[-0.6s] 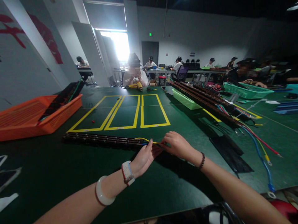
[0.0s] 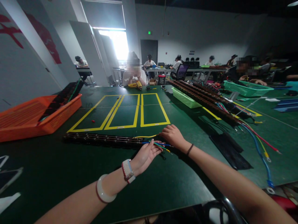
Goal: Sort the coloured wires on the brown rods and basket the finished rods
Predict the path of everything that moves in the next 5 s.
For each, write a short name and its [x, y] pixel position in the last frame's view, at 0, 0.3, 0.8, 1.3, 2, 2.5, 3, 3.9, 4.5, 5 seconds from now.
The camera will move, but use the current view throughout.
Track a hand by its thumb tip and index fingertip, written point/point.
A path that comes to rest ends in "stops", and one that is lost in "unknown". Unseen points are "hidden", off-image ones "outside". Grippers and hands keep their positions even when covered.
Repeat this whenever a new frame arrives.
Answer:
left hand: [155, 140]/[159, 142] [155, 141]/[160, 141] [155, 140]/[160, 142] [156, 141]/[161, 141] [154, 141]/[159, 145] [156, 141]/[161, 145] [162, 145]/[165, 154] [163, 146]/[165, 154] [162, 146]/[166, 154] [157, 142]/[165, 146]
right hand: [161, 136]/[161, 136] [165, 140]/[167, 140] [164, 149]/[165, 147] [166, 143]/[166, 144] [163, 141]/[165, 141] [167, 149]/[162, 145] [166, 149]/[162, 149] [151, 143]/[149, 139] [151, 140]/[154, 145] [155, 143]/[155, 144]

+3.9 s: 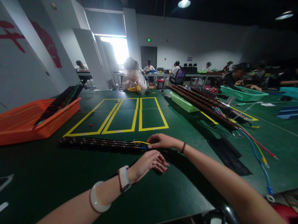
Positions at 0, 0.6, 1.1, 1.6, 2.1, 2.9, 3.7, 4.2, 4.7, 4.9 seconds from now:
left hand: [161, 151]/[163, 160] [160, 151]/[164, 160] [155, 147]/[164, 151] [150, 145]/[152, 146] [151, 146]/[155, 147] [152, 144]/[157, 145] stops
right hand: [149, 148]/[147, 144] [149, 145]/[152, 150] [153, 147]/[154, 149] [150, 152]/[149, 149] [157, 150]/[159, 149] [159, 140]/[157, 138] [156, 134]/[152, 134] [155, 141]/[152, 139] [159, 156]/[161, 151] [162, 152]/[161, 151]

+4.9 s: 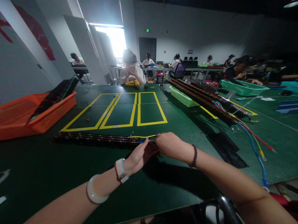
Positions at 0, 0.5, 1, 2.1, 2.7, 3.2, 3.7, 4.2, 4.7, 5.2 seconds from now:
left hand: [150, 140]/[156, 141] [149, 140]/[155, 145] [149, 140]/[155, 144] [158, 146]/[162, 149] [157, 145]/[163, 153] [158, 147]/[163, 155] [158, 147]/[163, 155] [158, 146]/[163, 155] [158, 146]/[164, 155] [155, 144]/[161, 150]
right hand: [160, 146]/[159, 146] [162, 132]/[161, 133] [162, 141]/[161, 141] [162, 145]/[161, 148] [160, 145]/[158, 143] [150, 140]/[147, 137] [152, 140]/[147, 138] [151, 144]/[148, 142] [149, 146]/[147, 139] [150, 142]/[152, 144]

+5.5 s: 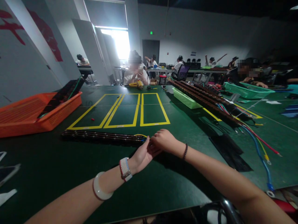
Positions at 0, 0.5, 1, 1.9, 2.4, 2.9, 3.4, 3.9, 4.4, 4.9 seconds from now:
left hand: [151, 138]/[157, 141] [151, 140]/[153, 142] [152, 141]/[155, 142] [153, 144]/[157, 143] [155, 143]/[159, 141] [156, 142]/[160, 142] [156, 144]/[159, 144] [156, 141]/[160, 143] [155, 140]/[160, 144] [152, 138]/[159, 142]
right hand: [153, 142]/[155, 143] [152, 148]/[152, 145] [156, 149]/[158, 147] [158, 144]/[161, 148] [158, 135]/[159, 135] [159, 133]/[156, 130] [161, 155]/[162, 150] [164, 149]/[165, 147] [163, 139]/[165, 139] [161, 137]/[162, 136]

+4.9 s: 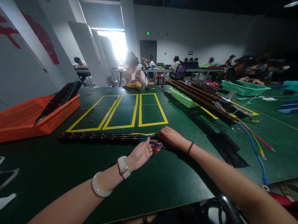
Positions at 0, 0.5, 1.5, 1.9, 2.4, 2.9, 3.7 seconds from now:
left hand: [150, 138]/[157, 142] [150, 139]/[157, 142] [150, 138]/[157, 141] [160, 147]/[166, 157] [167, 176]/[162, 177] [167, 178]/[161, 178] [165, 186]/[165, 187]
right hand: [159, 137]/[160, 136] [159, 142]/[152, 139] [159, 143]/[155, 141] [157, 144]/[155, 143] [157, 145]/[153, 142] [157, 156]/[148, 154] [153, 172]/[145, 164]

